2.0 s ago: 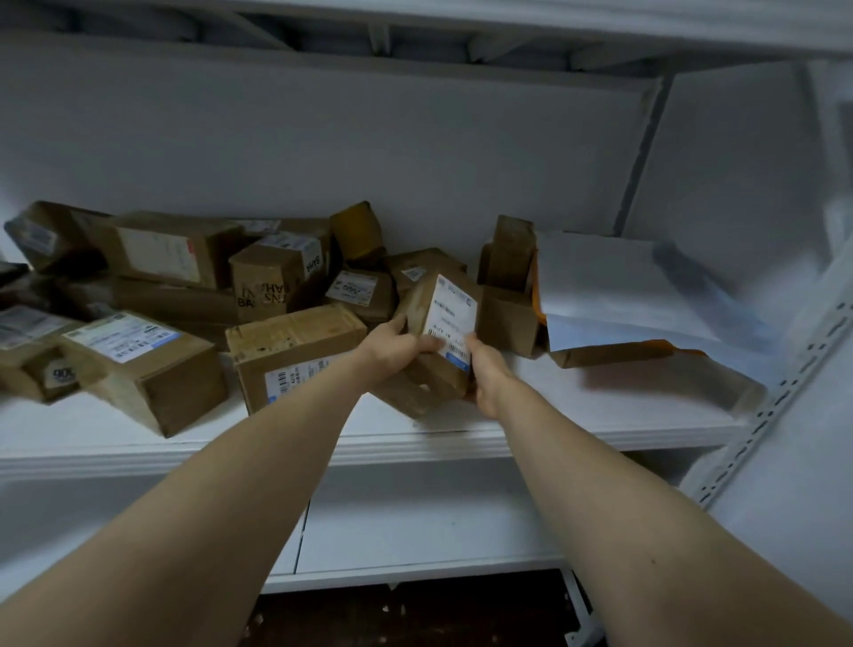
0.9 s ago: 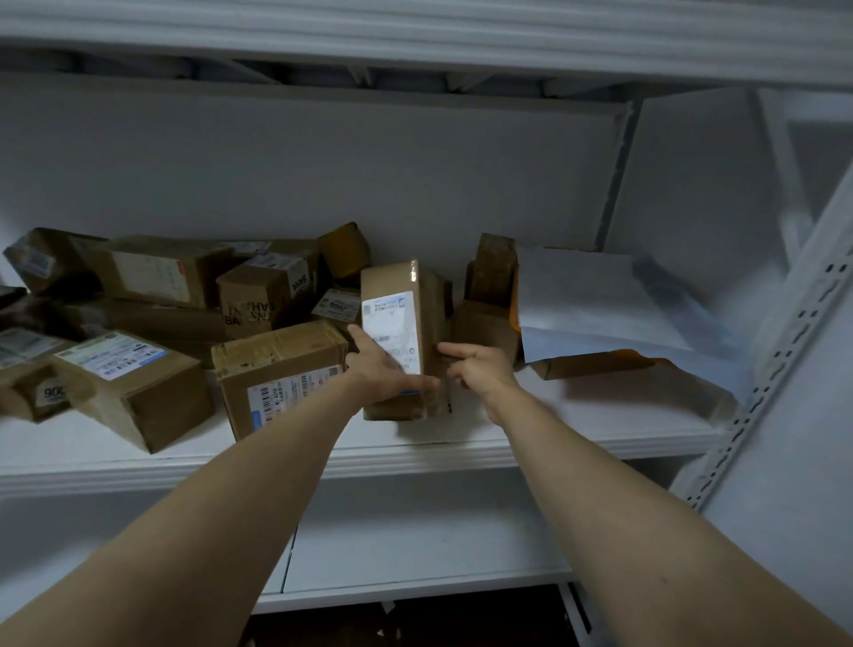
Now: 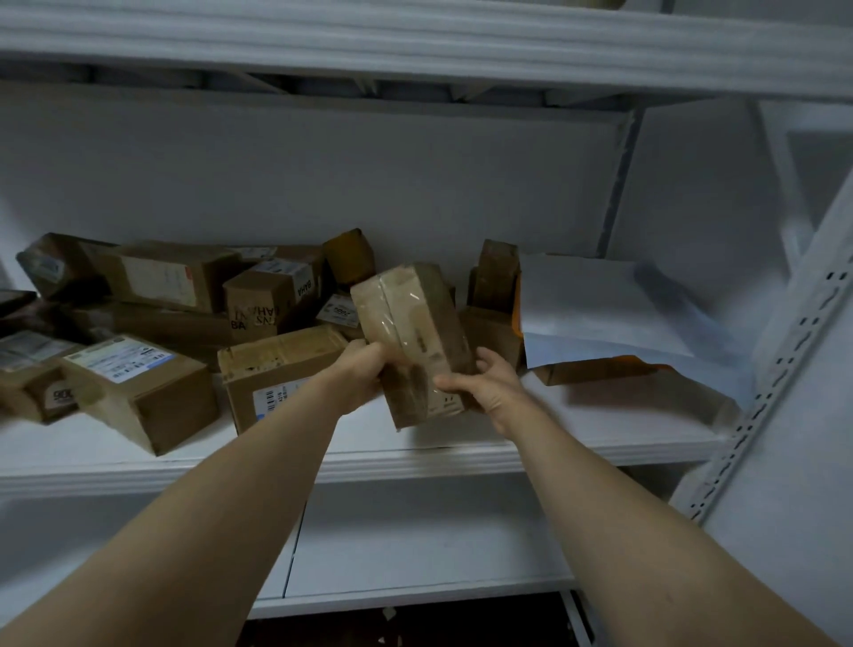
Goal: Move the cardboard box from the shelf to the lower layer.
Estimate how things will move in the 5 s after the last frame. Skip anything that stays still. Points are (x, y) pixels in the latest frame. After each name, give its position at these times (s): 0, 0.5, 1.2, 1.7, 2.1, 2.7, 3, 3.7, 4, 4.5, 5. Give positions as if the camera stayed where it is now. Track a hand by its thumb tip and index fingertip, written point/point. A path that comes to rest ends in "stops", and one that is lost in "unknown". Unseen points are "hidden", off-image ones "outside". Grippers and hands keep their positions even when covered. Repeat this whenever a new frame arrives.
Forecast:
long taped cardboard box with blue-white label: (413, 343) (418, 352) (447, 336) (407, 331) (446, 346) (429, 350) (426, 356) (412, 351) (429, 364) (511, 469) (537, 501)
left hand: (410, 364)/(410, 353) (441, 352)/(348, 292) (463, 355)/(406, 284) (430, 363)/(366, 278) (420, 398)/(380, 318) (393, 310)/(400, 311) (409, 300)/(394, 299) (421, 323)/(380, 308) (402, 343)/(398, 334) (483, 418)/(465, 436) (478, 516)/(483, 490)
right hand: (430, 382)/(474, 350) (429, 404)/(454, 355) (453, 337)/(457, 326) (449, 337)/(445, 347) (438, 344)/(440, 363) (419, 393)/(458, 346) (431, 413)/(464, 344) (433, 399)/(460, 316) (453, 430)/(507, 348) (537, 534)/(612, 440) (631, 523)/(617, 517)

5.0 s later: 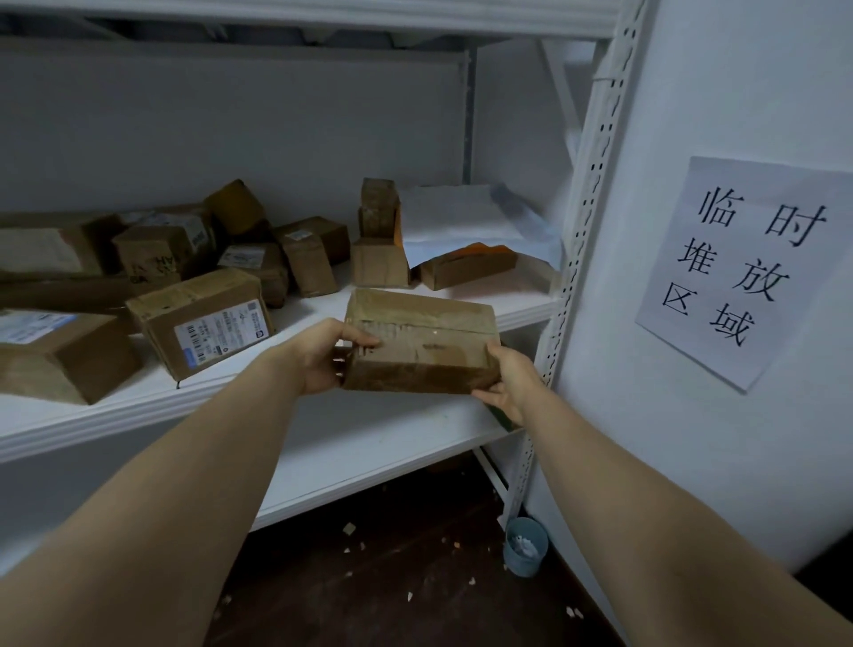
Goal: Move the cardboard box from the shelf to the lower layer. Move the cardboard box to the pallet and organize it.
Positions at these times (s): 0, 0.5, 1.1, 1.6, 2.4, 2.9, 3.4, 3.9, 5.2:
long taped cardboard box with blue-white label: (421, 343) (398, 331) (353, 359) (400, 379) (469, 417) (470, 389) (467, 388) (462, 376) hidden
worn cardboard box with blue-white label: (203, 323) (203, 323) (203, 323) (203, 323) (203, 323) (203, 323) (203, 323) (203, 323) (243, 327)
left hand: (378, 350)/(381, 339) (346, 361)/(355, 343) (294, 330)/(306, 368) (352, 340)/(361, 357) (434, 405)/(420, 404) (452, 403)/(434, 406) (451, 404)/(436, 411) (444, 389)/(440, 394) (192, 327)/(139, 285)
right hand: (484, 344)/(480, 349) (452, 331)/(459, 332) (416, 335)/(414, 340) (455, 357)/(448, 370) (474, 438)/(496, 426) (464, 407)/(504, 402) (479, 429)/(478, 419) (470, 398)/(465, 398) (241, 314)/(247, 302)

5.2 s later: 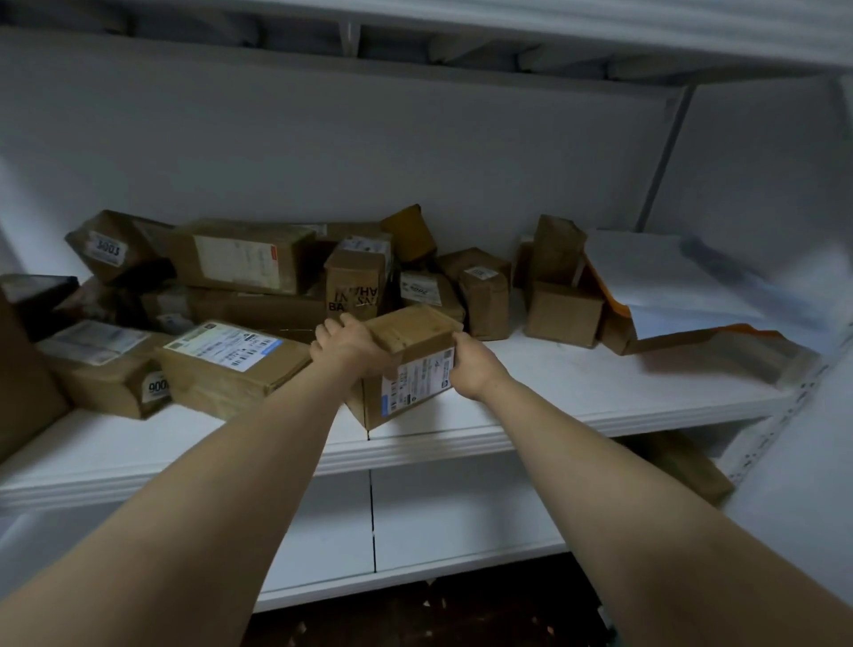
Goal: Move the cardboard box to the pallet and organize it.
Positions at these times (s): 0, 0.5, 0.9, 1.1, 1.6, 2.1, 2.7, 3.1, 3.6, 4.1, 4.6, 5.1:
worn cardboard box with blue-white label: (407, 364) (451, 323) (488, 347) (482, 354) (485, 352) (466, 352) (476, 325) (550, 288) (689, 237) (662, 273) (647, 281) (647, 276)
left hand: (397, 374)/(342, 317) (446, 356)/(422, 342) (500, 407)/(492, 398) (499, 407)/(493, 398) (476, 319)/(472, 344) (472, 326)/(444, 325) (453, 299)/(457, 306) (519, 255)/(514, 262) (614, 278)/(614, 282) (630, 238)/(635, 287) (649, 241)/(643, 280) (644, 243)/(650, 266)
right hand: (445, 365)/(444, 349) (472, 363)/(480, 361) (516, 396)/(513, 368) (521, 409)/(521, 362) (527, 433)/(554, 352) (523, 408)/(556, 319) (578, 306)/(549, 331) (617, 281)/(609, 294) (740, 242)/(783, 226) (761, 272)/(751, 233) (760, 277)/(728, 243) (723, 261)/(706, 220)

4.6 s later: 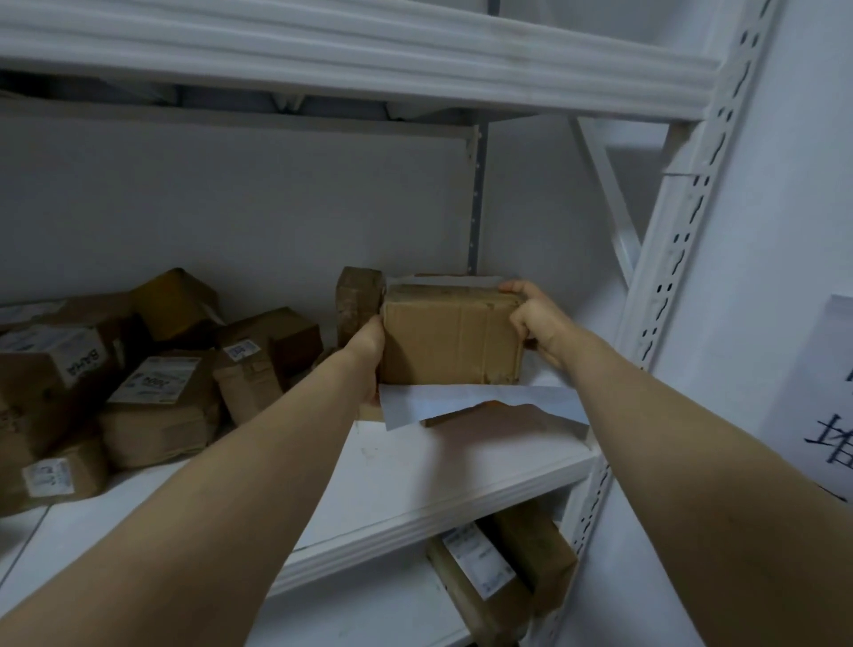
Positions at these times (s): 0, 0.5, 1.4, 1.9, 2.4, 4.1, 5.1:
worn cardboard box with blue-white label: (450, 335) (445, 332) (442, 262) (439, 274) (444, 245) (437, 266) (440, 275)
left hand: (395, 304)/(408, 346) (383, 308)/(394, 334) (399, 255)/(396, 259) unknown
right hand: (519, 335)/(493, 295) (475, 321)/(465, 271) (482, 249)/(472, 230) (474, 261)/(472, 247) (490, 243)/(495, 215) (475, 255)/(473, 257) (384, 272)/(383, 283)

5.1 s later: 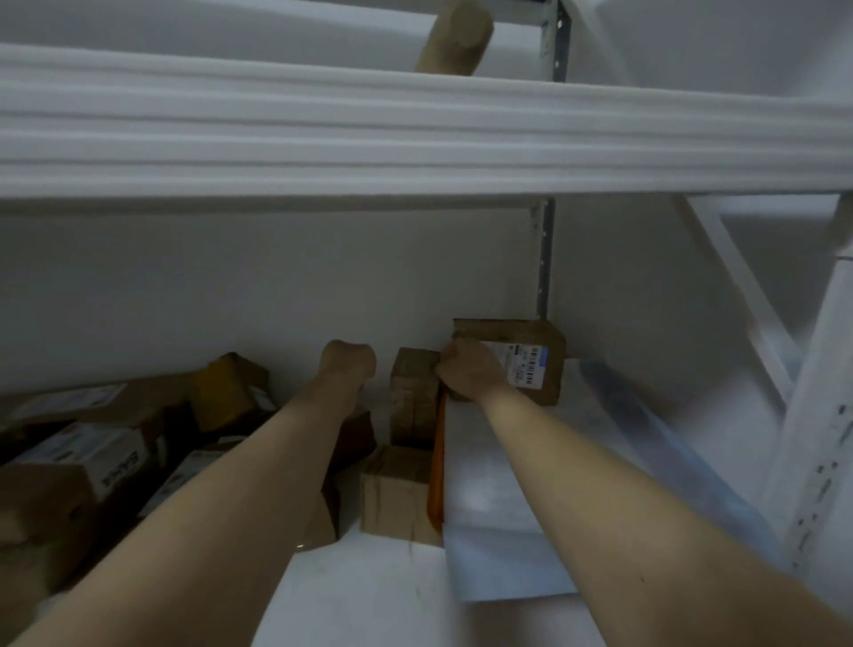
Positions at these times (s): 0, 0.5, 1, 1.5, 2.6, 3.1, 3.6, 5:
cardboard box with red-white label: (414, 395) (414, 395) (414, 395) (414, 395) (414, 395) (414, 395) (373, 388) (161, 611)
left hand: (353, 364)/(360, 359) (342, 363)/(343, 366) (444, 339)/(443, 341) (473, 312)/(464, 341) (453, 355)/(446, 349) unknown
right hand: (446, 365)/(446, 379) (394, 341)/(417, 339) (541, 330)/(551, 334) (569, 324)/(562, 355) (545, 365)/(543, 369) (426, 362)/(440, 354) (370, 364)/(394, 357) (289, 532)/(303, 518)

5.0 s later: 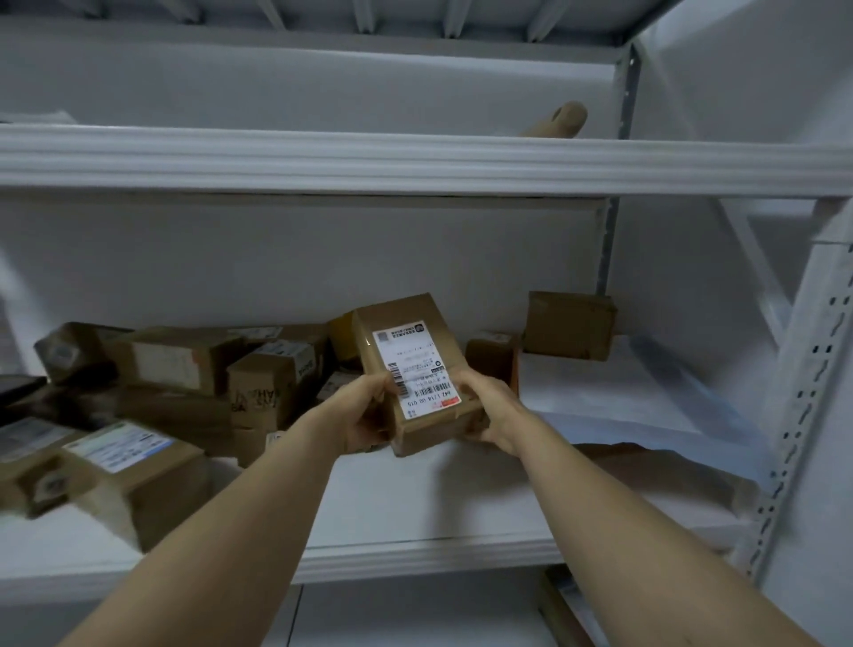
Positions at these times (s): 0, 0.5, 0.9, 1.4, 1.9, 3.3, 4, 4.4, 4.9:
cardboard box with red-white label: (414, 372) (385, 362) (386, 378) (428, 377) (405, 381) (389, 425) (305, 453) (293, 464) (403, 520)
left hand: (402, 399)/(407, 389) (406, 366)/(404, 384) (409, 401)/(331, 353) (429, 432)/(381, 344) (382, 386)/(367, 386) (364, 436)/(358, 362) (319, 452)/(348, 395) (305, 483)/(328, 420) (420, 412)/(416, 429)
right hand: (441, 382)/(441, 386) (418, 416)/(448, 361) (429, 389)/(442, 363) (421, 391)/(450, 351) (435, 415)/(439, 400) (415, 449)/(454, 383) (370, 438)/(425, 401) (401, 454)/(407, 462) (526, 516)/(526, 520)

